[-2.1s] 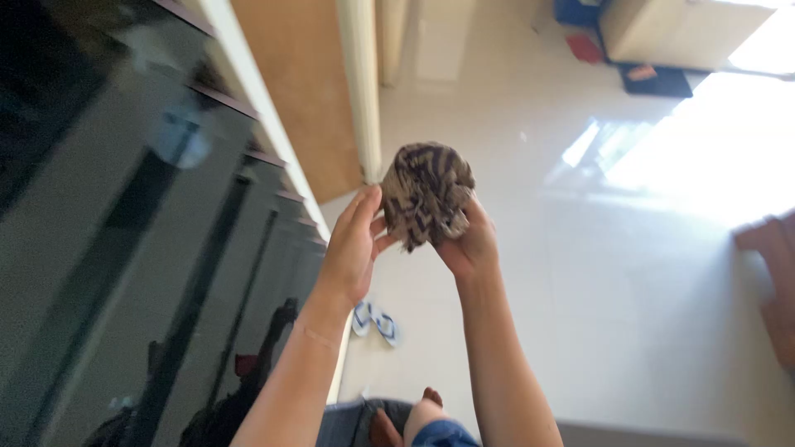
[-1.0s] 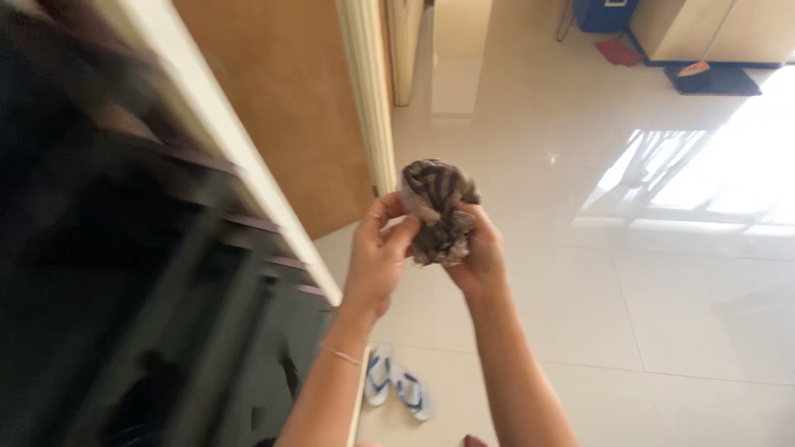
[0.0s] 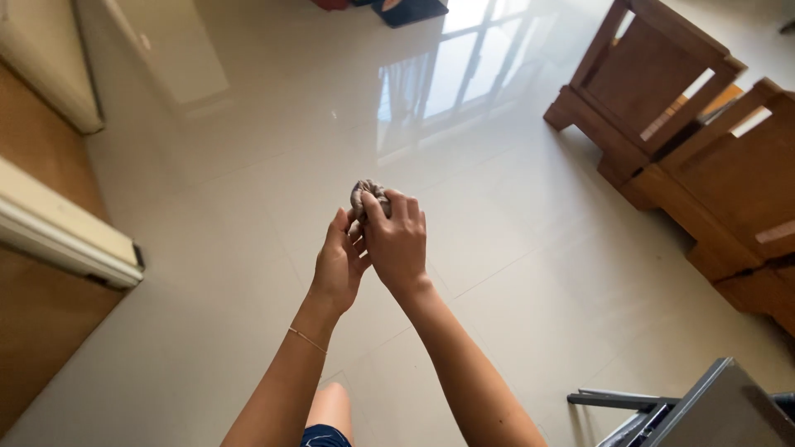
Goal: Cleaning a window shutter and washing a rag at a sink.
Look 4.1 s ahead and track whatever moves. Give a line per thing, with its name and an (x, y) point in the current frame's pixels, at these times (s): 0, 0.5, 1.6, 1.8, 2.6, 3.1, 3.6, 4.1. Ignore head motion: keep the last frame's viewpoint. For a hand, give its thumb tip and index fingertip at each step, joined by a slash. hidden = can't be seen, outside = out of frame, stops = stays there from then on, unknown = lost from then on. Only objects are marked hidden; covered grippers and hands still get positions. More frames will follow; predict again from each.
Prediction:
brown and purple patterned rag: (366, 201) (420, 37) outside outside outside outside outside outside
left hand: (340, 211)/(370, 205) (408, 40)/(423, 52) outside outside outside outside outside outside
right hand: (369, 216)/(367, 192) (420, 59)/(421, 34) outside outside outside outside outside outside

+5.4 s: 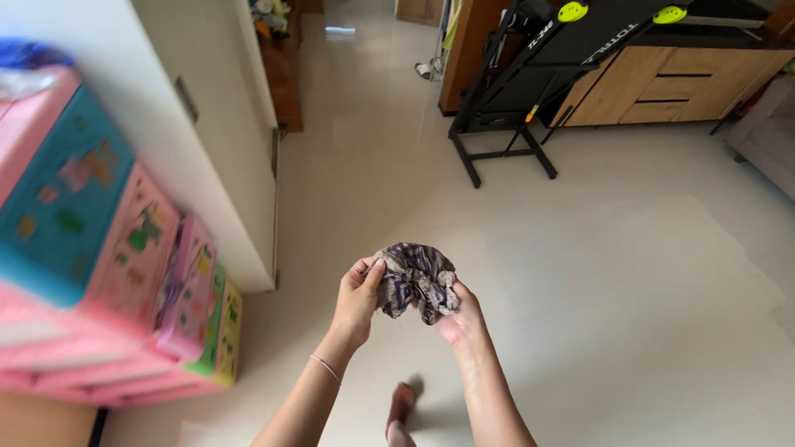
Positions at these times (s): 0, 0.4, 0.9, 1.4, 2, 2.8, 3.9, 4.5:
brown and purple patterned rag: (416, 281) (400, 154) (351, 71) (361, 33) outside outside outside outside
left hand: (380, 261)/(389, 263) (373, 130)/(381, 132) (329, 45)/(335, 51) (346, 7)/(350, 14) outside outside outside outside
right hand: (444, 274)/(427, 266) (422, 137)/(411, 134) (365, 47)/(358, 50) (371, 9)/(366, 14) outside outside outside outside

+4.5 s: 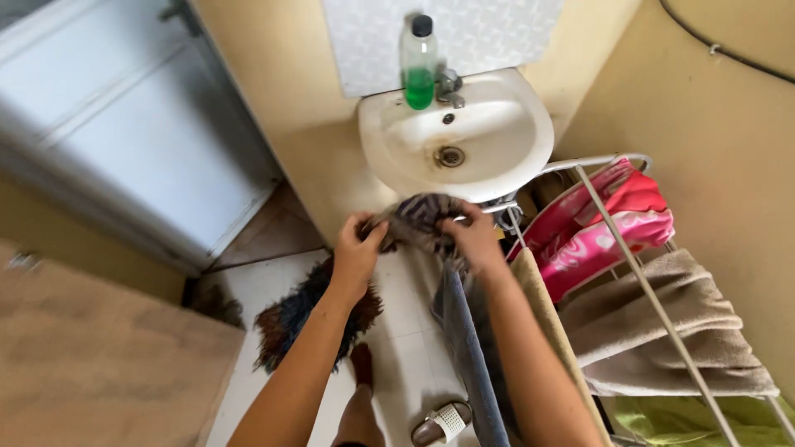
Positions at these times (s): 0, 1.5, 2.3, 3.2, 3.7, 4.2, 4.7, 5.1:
brown and purple patterned rag: (420, 222) (446, 127) stops
left hand: (384, 222)/(380, 220) (440, 161)/(445, 160) (457, 122)/(475, 129) (456, 127)/(467, 131) (456, 133)/(467, 139) (455, 125)/(468, 136) (463, 132)/(470, 140) (471, 133)/(475, 129)
right hand: (443, 225)/(442, 205) (466, 143)/(455, 147) (462, 134)/(469, 123) (477, 142)/(464, 145) (455, 126)/(446, 125) (459, 167)/(465, 156) (453, 163)/(464, 147) (464, 158)/(470, 135)

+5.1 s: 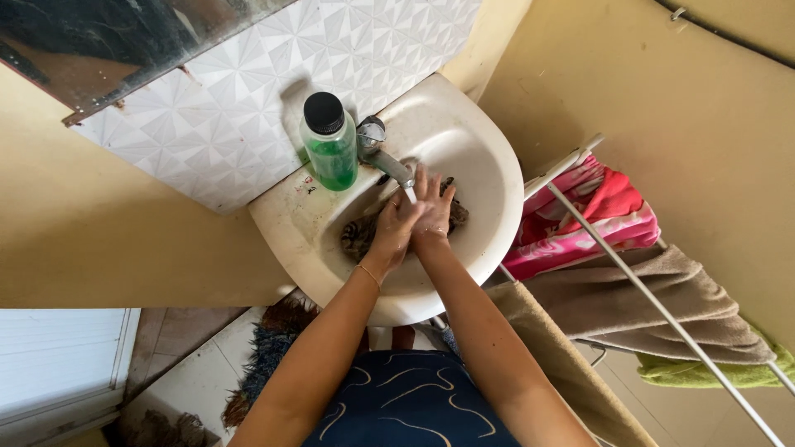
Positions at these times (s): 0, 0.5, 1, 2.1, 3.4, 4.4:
brown and purple patterned rag: (397, 225) (397, 225) (402, 222) (419, 211) (413, 213) (404, 229)
left hand: (421, 205)/(414, 182) (433, 220)/(421, 188) (398, 216)/(391, 199) (389, 208)/(391, 196) (386, 210)/(395, 190) (388, 235)/(389, 217)
right hand: (406, 210)/(402, 178) (403, 195)/(419, 155) (406, 247)/(409, 207) (452, 159)/(451, 158) (415, 216)/(422, 215) (408, 244)/(421, 234)

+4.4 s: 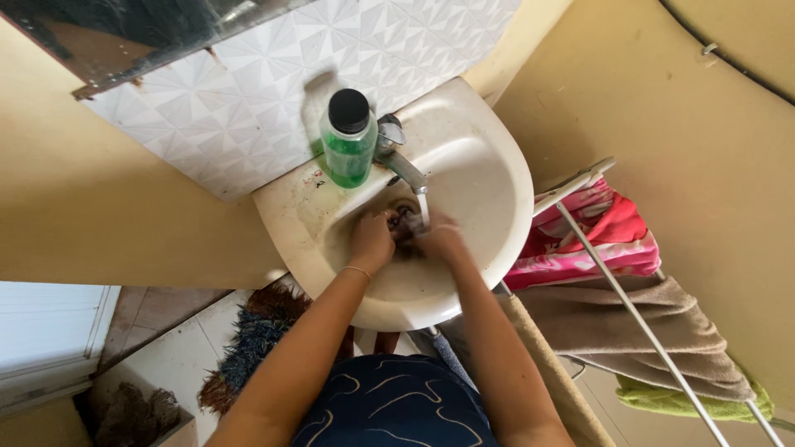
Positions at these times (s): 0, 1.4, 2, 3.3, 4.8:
brown and purple patterned rag: (407, 231) (423, 225) (454, 204) (417, 211) (438, 194)
left hand: (390, 235)/(393, 217) (413, 220)/(390, 211) (404, 213)/(407, 217) (394, 217)/(389, 220) (405, 206)/(395, 184)
right hand: (408, 246)/(422, 236) (458, 182)/(461, 189) (492, 173)/(508, 131) (422, 239)/(422, 211) (461, 184)/(464, 183)

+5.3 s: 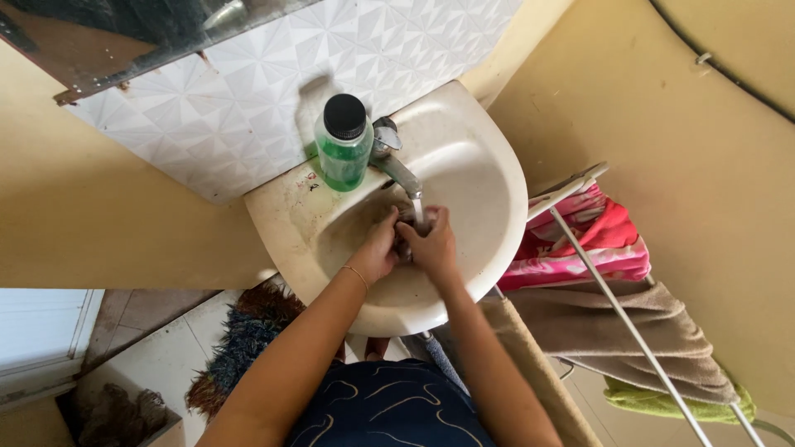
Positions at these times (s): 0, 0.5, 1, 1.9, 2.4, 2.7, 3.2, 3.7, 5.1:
brown and purple patterned rag: (409, 231) (400, 222) (407, 233) hidden hidden (395, 209) (400, 215) (410, 212) (406, 210)
left hand: (395, 209)/(406, 224) (381, 210)/(412, 216) (396, 208)/(411, 215) (413, 223)/(412, 214) (401, 215)/(415, 210) (410, 222)/(412, 215) (412, 212)/(408, 204) (433, 212)/(444, 202) (447, 227)/(442, 219)
right hand: (400, 226)/(423, 212) (401, 207)/(401, 214) (414, 178)/(412, 188) (397, 183)/(407, 201) (399, 193)/(410, 193) (407, 202)/(421, 195) (432, 195)/(449, 168) (440, 202)/(457, 169) (417, 239)/(431, 200)

